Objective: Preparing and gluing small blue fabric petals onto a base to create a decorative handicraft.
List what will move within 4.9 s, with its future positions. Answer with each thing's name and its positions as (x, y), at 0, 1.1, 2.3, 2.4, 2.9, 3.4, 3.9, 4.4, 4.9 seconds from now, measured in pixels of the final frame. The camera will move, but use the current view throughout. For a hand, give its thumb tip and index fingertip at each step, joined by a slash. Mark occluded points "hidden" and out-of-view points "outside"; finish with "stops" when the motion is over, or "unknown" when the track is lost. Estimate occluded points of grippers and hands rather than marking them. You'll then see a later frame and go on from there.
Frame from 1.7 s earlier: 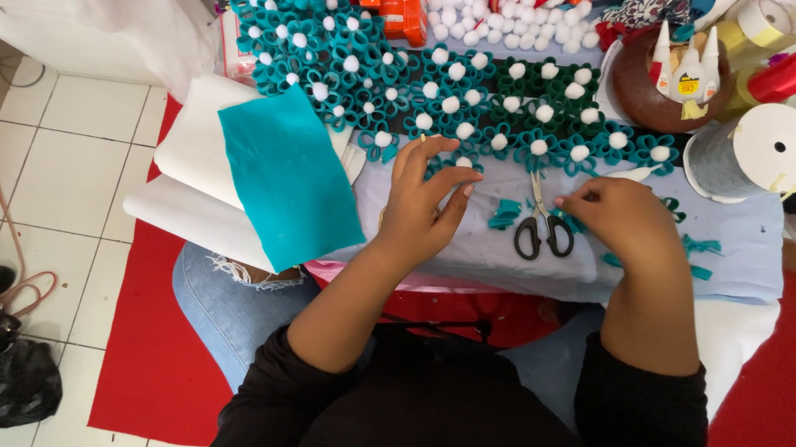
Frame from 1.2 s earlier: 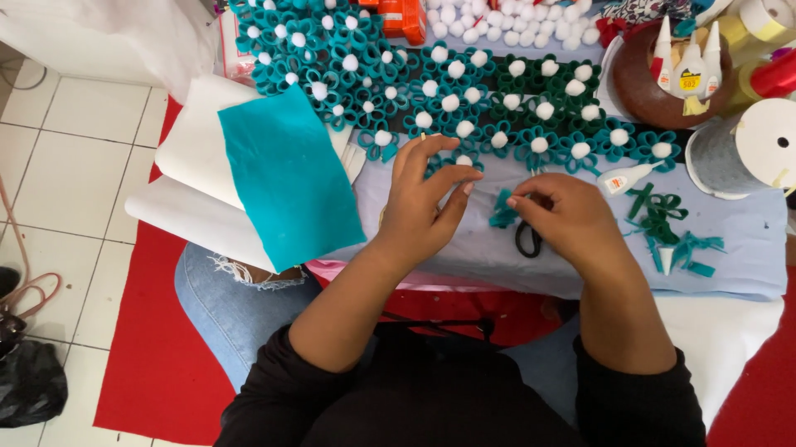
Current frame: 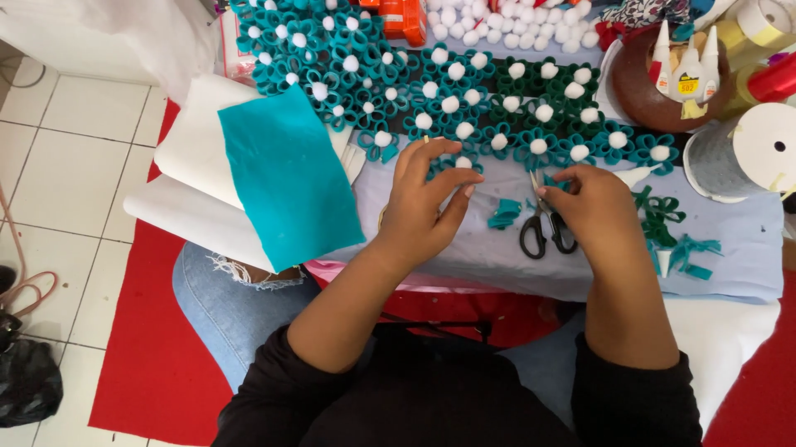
teal felt strip: (578, 224) (578, 224) (578, 224) (578, 224) (578, 224) (576, 218) (575, 213) (491, 221) (497, 223)
left hand: (470, 183)/(478, 178) (473, 186)/(481, 185) (471, 186)/(479, 181) (471, 186)/(478, 182) (470, 186)/(478, 181) (470, 185)/(479, 185) (471, 187)/(478, 186) (494, 207)/(492, 203) (496, 213)/(488, 205)
right hand: (547, 188)/(555, 179) (505, 228)/(494, 202) (586, 254)/(603, 251) (600, 255)/(603, 251) (629, 203)/(609, 200) (555, 193)/(544, 170) (586, 216)/(596, 220) (493, 216)/(497, 207) (495, 209)/(496, 203)

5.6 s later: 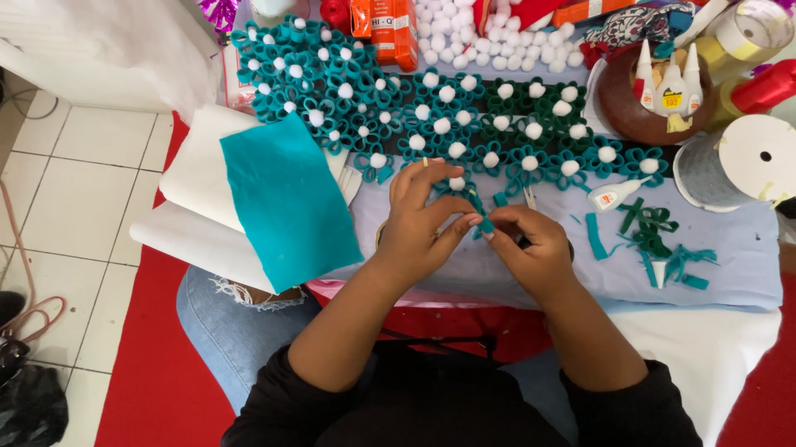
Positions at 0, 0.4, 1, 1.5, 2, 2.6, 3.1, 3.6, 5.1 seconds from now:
teal felt strip: (485, 225) (486, 221) (483, 221) (487, 222) (486, 222) (480, 221) (458, 202) (456, 202) (470, 214)
left hand: (480, 215)/(470, 213) (480, 214)/(473, 212) (479, 211)/(468, 210) (482, 219)/(476, 213) (483, 222)/(482, 215) (487, 226)/(483, 214) (462, 197)/(460, 195) (464, 198)/(460, 196) (475, 211)/(469, 209)
right hand: (488, 226)/(487, 217) (492, 221)/(492, 217) (487, 228)/(491, 222) (491, 222)/(494, 219) (486, 223)/(495, 214) (493, 222)/(495, 215) (454, 228)/(457, 228) (454, 227)/(459, 228) (485, 219)/(487, 221)

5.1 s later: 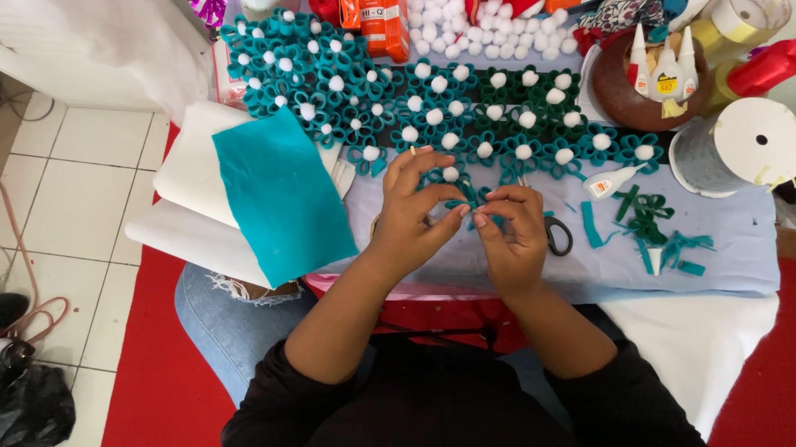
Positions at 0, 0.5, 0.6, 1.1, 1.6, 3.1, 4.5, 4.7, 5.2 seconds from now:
teal felt strip: (463, 206) (464, 209) (465, 209) (466, 212) (466, 211) (478, 233) (483, 207) stops
left hand: (468, 203)/(462, 201) (471, 207)/(465, 206) (472, 209)/(466, 207) (473, 212)/(470, 207) (474, 212)/(470, 204) (482, 230)/(480, 221) (449, 194)/(458, 186) stops
right hand: (478, 210)/(480, 212) (481, 209)/(481, 210) (481, 208)/(482, 210) (481, 207)/(487, 196) (479, 211)/(480, 210) (478, 232)/(487, 215) (548, 192)/(561, 205) (617, 189)/(613, 192) (595, 228)/(589, 233)

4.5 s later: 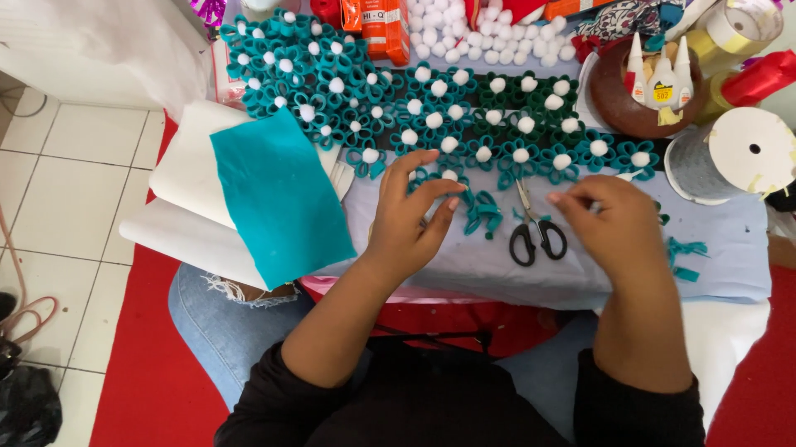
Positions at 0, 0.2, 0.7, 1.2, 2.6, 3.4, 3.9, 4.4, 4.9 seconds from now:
teal felt strip: (590, 230) (590, 230) (586, 231) (509, 215) (475, 218) (481, 218) (466, 204) stops
left hand: (452, 198)/(461, 190) (452, 201)/(460, 191) (454, 199)/(462, 193) (485, 224)/(483, 213) (466, 209)/(462, 211) (477, 217)/(470, 217) (462, 200)/(458, 197) stops
right hand: (549, 198)/(562, 210) (617, 196)/(613, 198) (594, 234)/(588, 239) (510, 215)/(514, 214) (470, 246)/(481, 204) (487, 219)/(486, 216) (464, 227)/(465, 221) (443, 224)/(452, 232) (470, 224)/(468, 226)

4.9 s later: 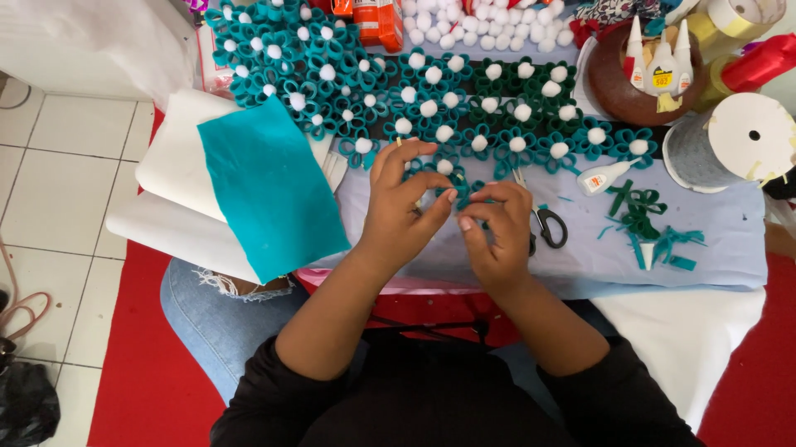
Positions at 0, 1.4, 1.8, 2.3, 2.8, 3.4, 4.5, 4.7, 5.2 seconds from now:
teal felt strip: (459, 197) (472, 207) stops
left hand: (454, 187)/(450, 187) (471, 209)/(462, 206) (466, 202)/(459, 200) (471, 208)/(464, 206) stops
right hand: (464, 215)/(462, 217) (477, 201)/(479, 206) (484, 202)/(488, 203) (479, 202)/(480, 206) (480, 205)/(479, 201) (475, 209)/(482, 206) (480, 205)/(483, 207) (486, 205)/(487, 209) (479, 206)/(484, 208)

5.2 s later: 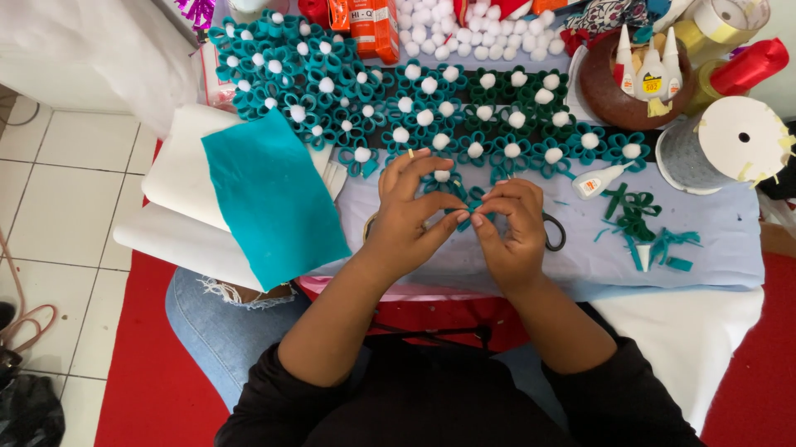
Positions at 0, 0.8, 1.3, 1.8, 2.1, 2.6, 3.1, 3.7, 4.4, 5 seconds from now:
teal felt strip: (470, 211) (468, 207) (469, 210) (468, 213) (467, 213) (464, 221) (466, 234) (461, 220) (478, 211) (478, 211)
left hand: (467, 211)/(462, 209) (462, 209)/(461, 205) (466, 209)/(465, 206) (465, 210)/(462, 211) (461, 211)/(461, 212) (461, 212)/(462, 215) (475, 247)/(472, 218) (471, 228)/(452, 220) (451, 197)/(452, 190) (445, 197)/(450, 193)
right hand: (475, 210)/(479, 211) (468, 213)/(475, 205) (466, 212)/(472, 212) (470, 212)/(471, 212) (470, 210)/(469, 213) (466, 215)/(463, 217) (466, 241)/(475, 229) (472, 221)/(471, 214) (494, 203)/(497, 203) (655, 177)/(639, 167)

